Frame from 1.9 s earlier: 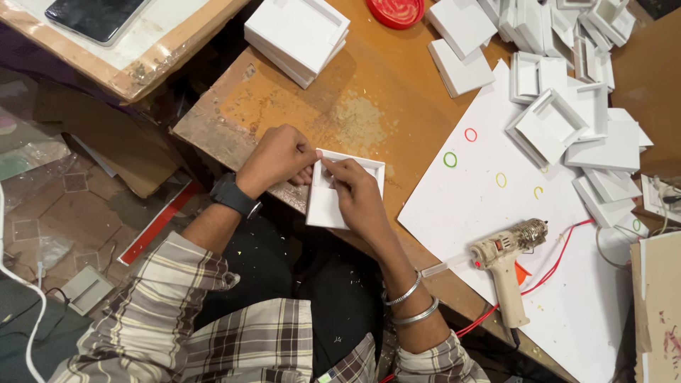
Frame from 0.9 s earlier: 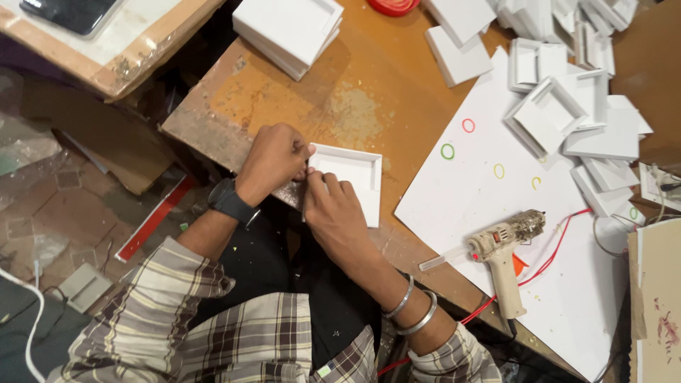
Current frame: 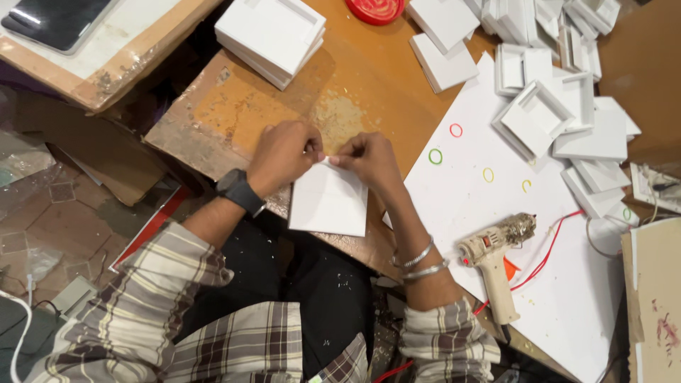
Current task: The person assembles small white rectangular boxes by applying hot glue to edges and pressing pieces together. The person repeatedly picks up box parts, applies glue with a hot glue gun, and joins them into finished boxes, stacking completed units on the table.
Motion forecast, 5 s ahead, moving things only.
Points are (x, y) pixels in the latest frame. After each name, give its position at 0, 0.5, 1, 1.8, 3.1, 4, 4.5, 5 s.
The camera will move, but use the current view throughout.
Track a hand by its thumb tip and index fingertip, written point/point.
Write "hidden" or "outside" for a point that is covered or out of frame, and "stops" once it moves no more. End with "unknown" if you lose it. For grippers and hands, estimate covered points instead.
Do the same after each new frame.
small white box: (330, 196) (329, 196) (325, 196) (324, 194) (329, 239) (360, 271) (335, 292) (335, 291)
left hand: (323, 155)/(316, 152) (316, 153)/(312, 148) (310, 153)/(301, 151) (291, 152)/(284, 142) (307, 221)/(301, 195) (314, 283)/(324, 263) (305, 261)/(311, 229) (316, 273)/(319, 241)
right hand: (331, 160)/(341, 156) (361, 164)/(370, 164) (320, 159)/(327, 155) (372, 195)/(373, 186) (387, 230)/(385, 228) (443, 277)/(436, 266) (427, 280)/(415, 273) (399, 272)/(401, 263)

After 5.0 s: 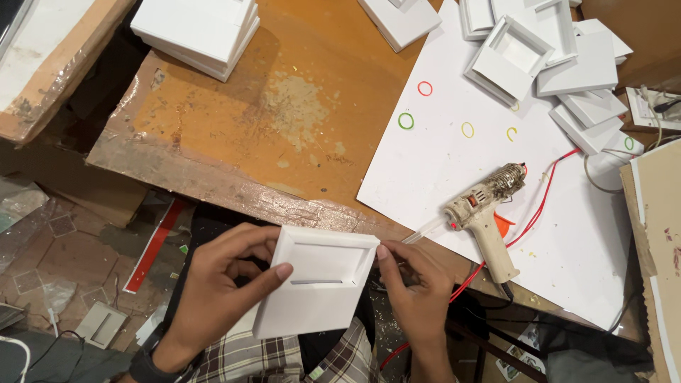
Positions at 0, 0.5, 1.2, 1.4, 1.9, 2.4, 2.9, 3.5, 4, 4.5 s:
small white box: (316, 281) (313, 282) (294, 256) (293, 261) (286, 251) (289, 131) outside stops
small white box: (400, 18) (400, 18) (400, 18) (400, 18) (400, 18) (400, 18) (400, 18) (407, 17) (389, 27) (339, 212)
left hand: (286, 267)/(287, 234) (279, 267)/(278, 235) (244, 235)/(263, 210) (259, 250)/(262, 209) (243, 239)/(249, 206) (211, 174)/(218, 153) (244, 165)/(239, 152) (242, 166)/(241, 155) (235, 164)/(236, 155) (306, 221)/(301, 177)
right hand: (381, 251)/(383, 241) (420, 235)/(415, 240) (347, 275)/(353, 241) (354, 260)/(346, 252) (365, 253)/(341, 252) (335, 183)/(335, 170) (281, 30)/(290, 60) (390, 48)/(437, 15) (427, 43)/(433, 39) (381, 242)/(378, 218)

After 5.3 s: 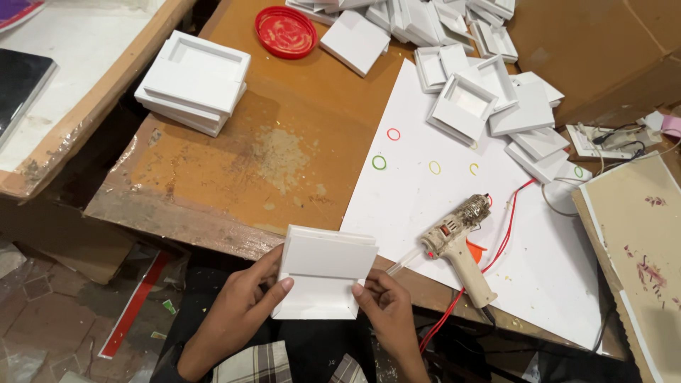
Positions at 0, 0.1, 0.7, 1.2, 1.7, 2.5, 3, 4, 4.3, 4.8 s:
small white box: (325, 273) (326, 270) (326, 260) (327, 263) (326, 266) (332, 245) (320, 237) (291, 208) (291, 214) (290, 214)
beige hot glue gun: (452, 237) (452, 237) (452, 237) (452, 237) (452, 237) (452, 237) (452, 237) (468, 284) (396, 309) (369, 309)
left hand: (290, 279)/(289, 240) (290, 279)/(285, 246) (279, 267)/(281, 244) (278, 266)/(281, 246) (276, 267)/(281, 246) (292, 273)/(296, 230) (272, 242)/(279, 221) (306, 250)/(300, 243) (302, 246)/(295, 251) (299, 246)/(294, 249)
right hand: (355, 287)/(353, 276) (354, 286)/(354, 274) (355, 278)/(356, 260) (356, 278)/(356, 265) (359, 283)/(355, 268) (370, 269)/(370, 253) (386, 276)/(391, 255) (451, 308)/(450, 281) (384, 340)/(371, 312) (361, 341)/(349, 320)

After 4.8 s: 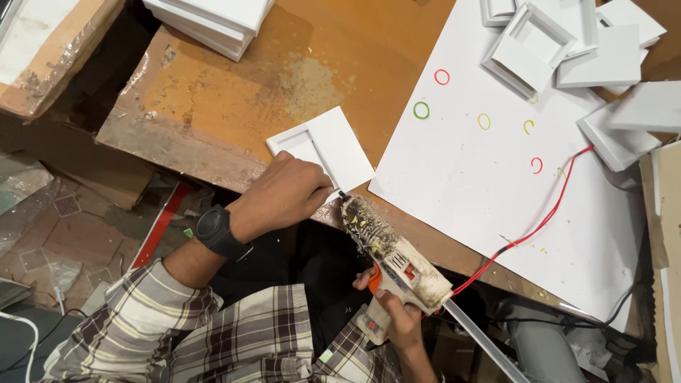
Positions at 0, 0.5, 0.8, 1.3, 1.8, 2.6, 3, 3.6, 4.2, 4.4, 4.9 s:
small white box: (321, 157) (321, 158) (322, 158) (321, 158) (323, 161) (325, 164) (327, 163) (301, 170) stops
beige hot glue gun: (396, 266) (379, 279) (424, 270) (470, 271) (417, 270) (380, 283) (440, 282) (444, 272) (408, 263) (398, 271) (458, 259)
left hand: (327, 192)/(321, 196) (328, 194)/(316, 197) (329, 195)/(323, 191) (348, 200)/(337, 195) (347, 189)/(342, 190) (347, 193)/(343, 192) (324, 194)/(327, 175) (344, 196)/(332, 197) (339, 189)/(333, 194) stops
right hand: (382, 295)/(371, 272) (368, 306)/(355, 284) (408, 298)/(402, 260) (448, 296)/(442, 260) (400, 295)/(388, 274) (368, 309)/(354, 291) (427, 313)/(415, 270) (427, 297)/(420, 265) (395, 291)/(381, 271) (385, 297)/(372, 280) (440, 285)/(432, 250)

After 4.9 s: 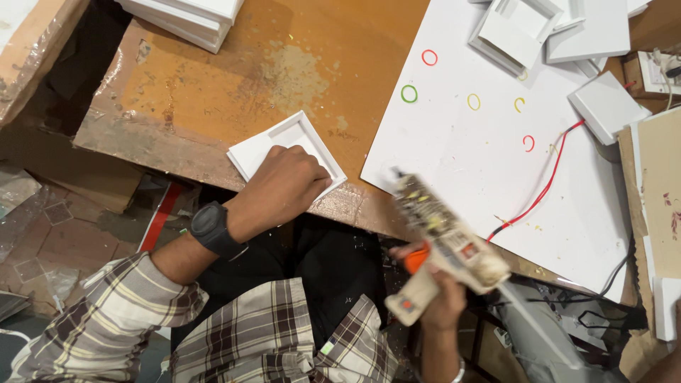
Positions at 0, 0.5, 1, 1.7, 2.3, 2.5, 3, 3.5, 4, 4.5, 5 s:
small white box: (287, 164) (286, 165) (307, 191) stops
beige hot glue gun: (449, 244) (499, 186) (485, 187) stops
left hand: (326, 183)/(317, 185) (290, 133)/(285, 96) (282, 169)/(267, 152) (284, 168)/(271, 152) (283, 166)/(269, 144) (283, 169)/(270, 141) (283, 166)/(278, 150) (284, 171)/(280, 161) (285, 170)/(281, 157) (280, 174)/(290, 150) (282, 175)/(289, 150)
right hand: (433, 270)/(423, 236) (492, 220)/(511, 185) (349, 186)/(359, 187) (347, 176)/(354, 186) (346, 173)/(353, 182) (346, 174)/(353, 184) (347, 175)/(354, 183) (351, 171)/(362, 173) (306, 154)/(314, 151) (329, 159)/(337, 152) (347, 154)/(348, 149)

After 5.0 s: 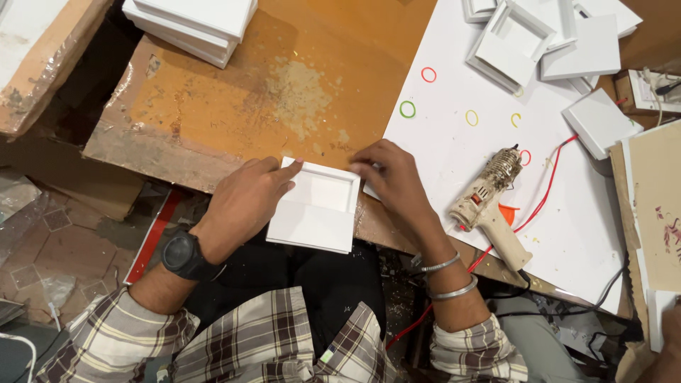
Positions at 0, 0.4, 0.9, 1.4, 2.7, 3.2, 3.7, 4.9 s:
small white box: (314, 205) (315, 205) (314, 204) (314, 203) (312, 203) (313, 202) (310, 205) (328, 238)
left hand: (291, 187)/(298, 163) (291, 187)/(298, 165) (292, 185)/(299, 164) (291, 187)/(300, 161) (284, 185)/(290, 158) (285, 184)/(291, 154) (283, 183)/(276, 151) (286, 228)/(280, 203)
right hand: (355, 168)/(355, 162) (359, 186)/(364, 171) (368, 200)/(364, 193) (353, 197)/(358, 199) (353, 208)/(358, 210) (401, 211)/(396, 210) (423, 253)/(418, 240) (427, 266)/(441, 254)

